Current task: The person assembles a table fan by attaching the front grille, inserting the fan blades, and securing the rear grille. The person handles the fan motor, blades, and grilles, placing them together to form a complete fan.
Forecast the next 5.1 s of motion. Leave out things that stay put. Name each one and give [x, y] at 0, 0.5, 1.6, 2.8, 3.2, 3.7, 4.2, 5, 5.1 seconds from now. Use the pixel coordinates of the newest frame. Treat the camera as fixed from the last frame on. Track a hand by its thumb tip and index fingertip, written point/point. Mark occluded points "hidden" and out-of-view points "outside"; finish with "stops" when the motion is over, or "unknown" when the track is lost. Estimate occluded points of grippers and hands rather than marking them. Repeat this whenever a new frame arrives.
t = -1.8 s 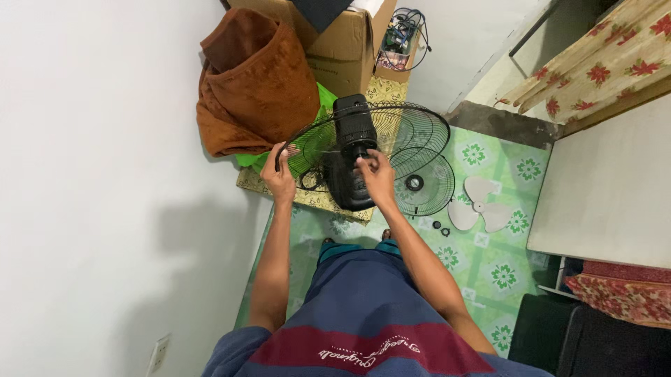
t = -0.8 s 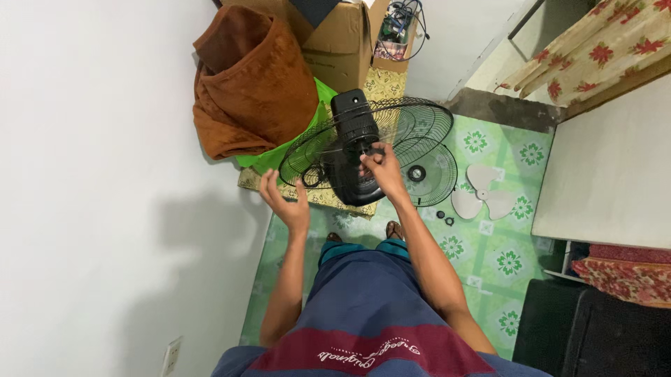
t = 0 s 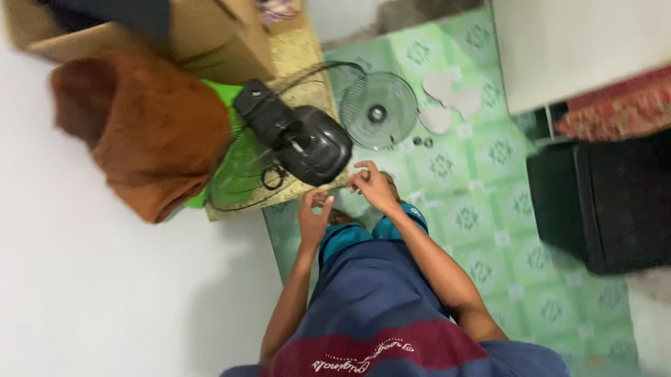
black plastic locking ring nut: [428, 142] [428, 142] [428, 142] [423, 141] [425, 147] [448, 148] [440, 155] [343, 164] [339, 158]
left hand: [332, 198]/[324, 190] [402, 209]/[397, 199] [430, 184]/[428, 182] [434, 170]/[432, 167] [430, 172]/[428, 168] [427, 178]/[427, 174] [431, 173]/[423, 161] [339, 172]/[330, 164] [334, 172]/[324, 162]
right hand: [353, 176]/[356, 167] [437, 193]/[437, 190] [438, 148]/[439, 145] [424, 150]/[418, 146] [423, 153]/[422, 147] [452, 153]/[452, 143] [445, 165]/[442, 145] [341, 175]/[343, 153] [332, 167]/[338, 147]

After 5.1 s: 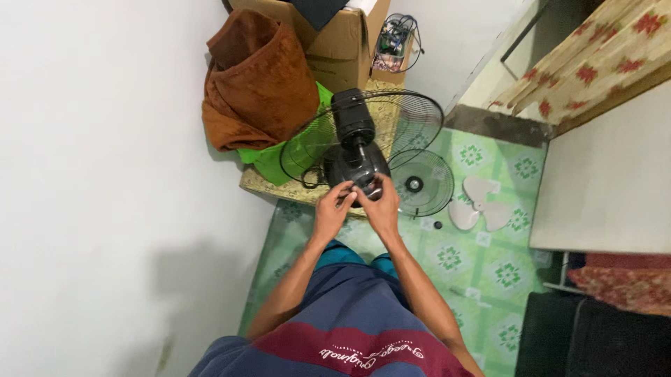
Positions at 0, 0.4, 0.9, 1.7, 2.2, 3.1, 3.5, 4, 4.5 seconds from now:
black plastic locking ring nut: [367, 186] [367, 167] [377, 174] [370, 182] [377, 173] [367, 156] [371, 153] stops
left hand: [354, 195]/[351, 182] [340, 194]/[340, 181] [337, 197]/[338, 185] [348, 182]/[357, 174] [305, 169]/[311, 165] [350, 108]/[356, 101] [351, 112]/[359, 97] stops
right hand: [356, 190]/[373, 176] [354, 165]/[372, 158] [365, 170]/[379, 163] [366, 196]/[381, 173] [365, 171]/[384, 163] [358, 160]/[378, 149] [361, 155]/[379, 152] [359, 153]/[375, 154] [376, 147]/[367, 161]

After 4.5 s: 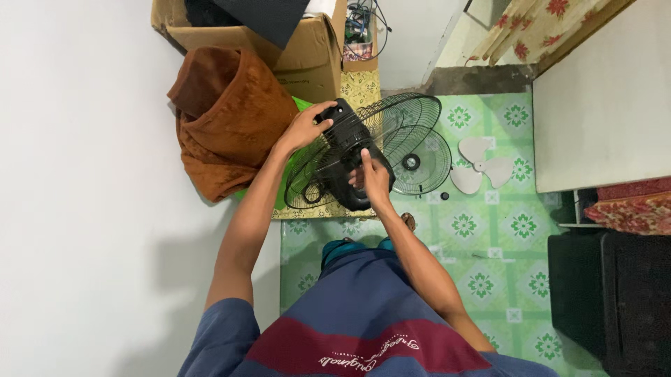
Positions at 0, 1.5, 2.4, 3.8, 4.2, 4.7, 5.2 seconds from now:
right hand: [365, 152]/[359, 166] [359, 157]/[355, 169] [346, 167]/[370, 154] [343, 174]/[372, 149] stops

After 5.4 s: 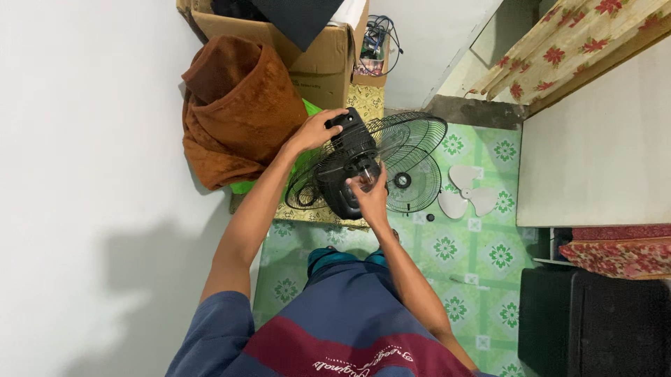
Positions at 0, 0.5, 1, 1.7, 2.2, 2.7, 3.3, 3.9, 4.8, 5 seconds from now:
right hand: [350, 182]/[382, 162] [351, 182]/[374, 161] [355, 182]/[374, 173] [348, 187]/[351, 179] [354, 184]/[361, 165] [350, 189]/[360, 184] [360, 168]/[374, 168] [352, 171]/[374, 162] [353, 170]/[371, 165] [361, 165]/[363, 176]

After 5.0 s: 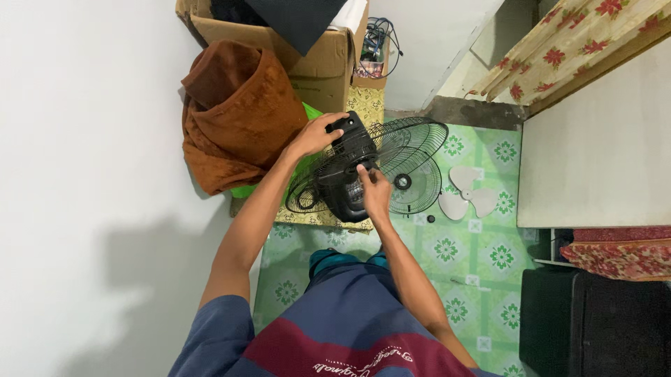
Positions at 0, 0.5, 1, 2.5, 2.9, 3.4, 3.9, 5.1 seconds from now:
right hand: [362, 167]/[363, 178] [355, 174]/[375, 167] [360, 166]/[368, 175] [351, 174]/[375, 163] [367, 162]/[359, 170] [372, 161]/[355, 176] [353, 171]/[365, 173] [374, 160]/[352, 179]

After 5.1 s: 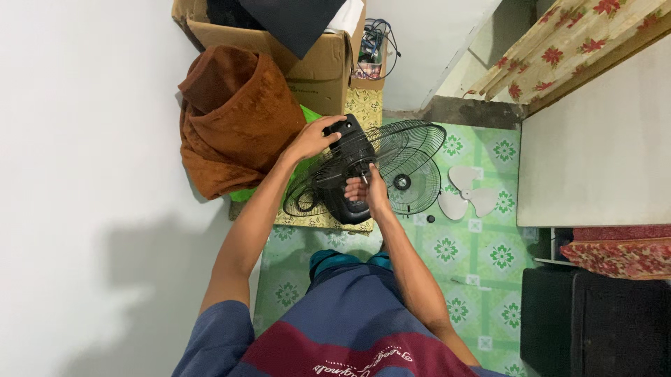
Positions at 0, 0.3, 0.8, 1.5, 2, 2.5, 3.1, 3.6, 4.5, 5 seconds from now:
black plastic locking ring nut: [361, 168] [361, 166] [361, 167] [363, 168] [361, 170] [360, 170] [361, 170] [359, 172] [359, 174] [346, 172]
left hand: [340, 136]/[345, 117] [340, 135]/[345, 117] [339, 137]/[344, 118] [341, 137]/[346, 119] [341, 138]/[346, 120] [340, 138]/[345, 120] [341, 139]/[346, 121] [341, 140]/[346, 121] [341, 141]/[347, 123] [276, 129]/[280, 113]
right hand: [373, 163]/[351, 183] [355, 175]/[374, 170] [358, 167]/[360, 176] [358, 170]/[364, 180] [370, 166]/[359, 178] [349, 178]/[372, 170] [359, 171]/[362, 182] [366, 169]/[355, 184] [370, 172]/[352, 185] [397, 213]/[385, 216]

